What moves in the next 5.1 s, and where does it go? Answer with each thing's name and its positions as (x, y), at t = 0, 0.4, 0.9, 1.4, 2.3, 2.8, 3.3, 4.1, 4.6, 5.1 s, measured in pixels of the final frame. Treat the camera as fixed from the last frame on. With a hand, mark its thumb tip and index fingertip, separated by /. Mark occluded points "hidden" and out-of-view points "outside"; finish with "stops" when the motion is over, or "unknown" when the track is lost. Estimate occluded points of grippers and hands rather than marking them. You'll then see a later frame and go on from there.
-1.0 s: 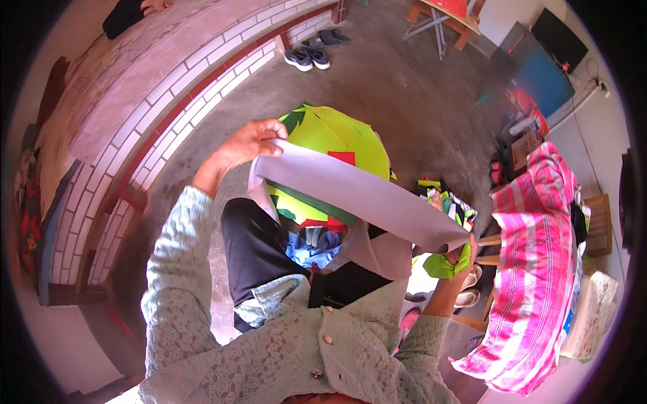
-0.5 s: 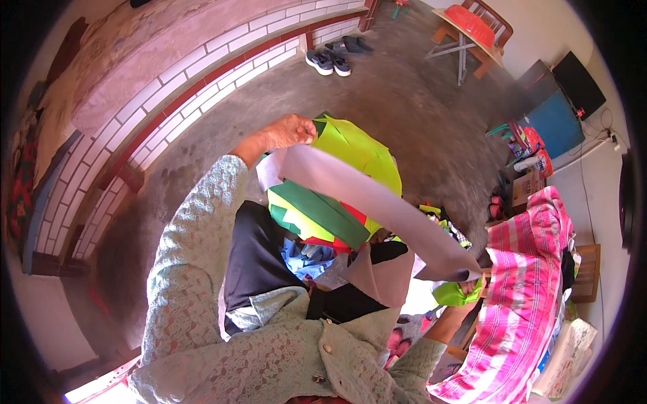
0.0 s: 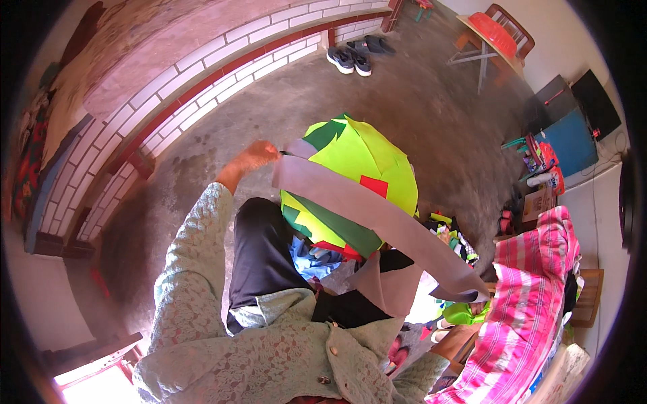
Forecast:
long lavender-gray fabric strip: (379, 215) (384, 216) (388, 205) (397, 214) (379, 215) (382, 206) (392, 209) (389, 200) (382, 188) (376, 185)
lime green fabric scrap: (463, 314) (467, 313) (471, 316) (477, 326) (464, 239) (441, 250) (402, 262) (388, 258) stops
left hand: (281, 156)/(277, 157) (279, 164)/(273, 169) (285, 109)/(279, 111) (297, 120)/(293, 121) (314, 182)/(313, 174) (315, 182)/(314, 174) (366, 199)/(370, 186) (393, 111)/(394, 112) (349, 46)/(352, 49) (292, 66)/(294, 64)
right hand: (495, 298)/(487, 306) (496, 299)/(488, 307) (497, 307)/(490, 313) (495, 321)/(488, 325) (494, 198)/(490, 207) (466, 212)/(454, 199) (417, 234)/(409, 230) (399, 235)/(411, 221) stops

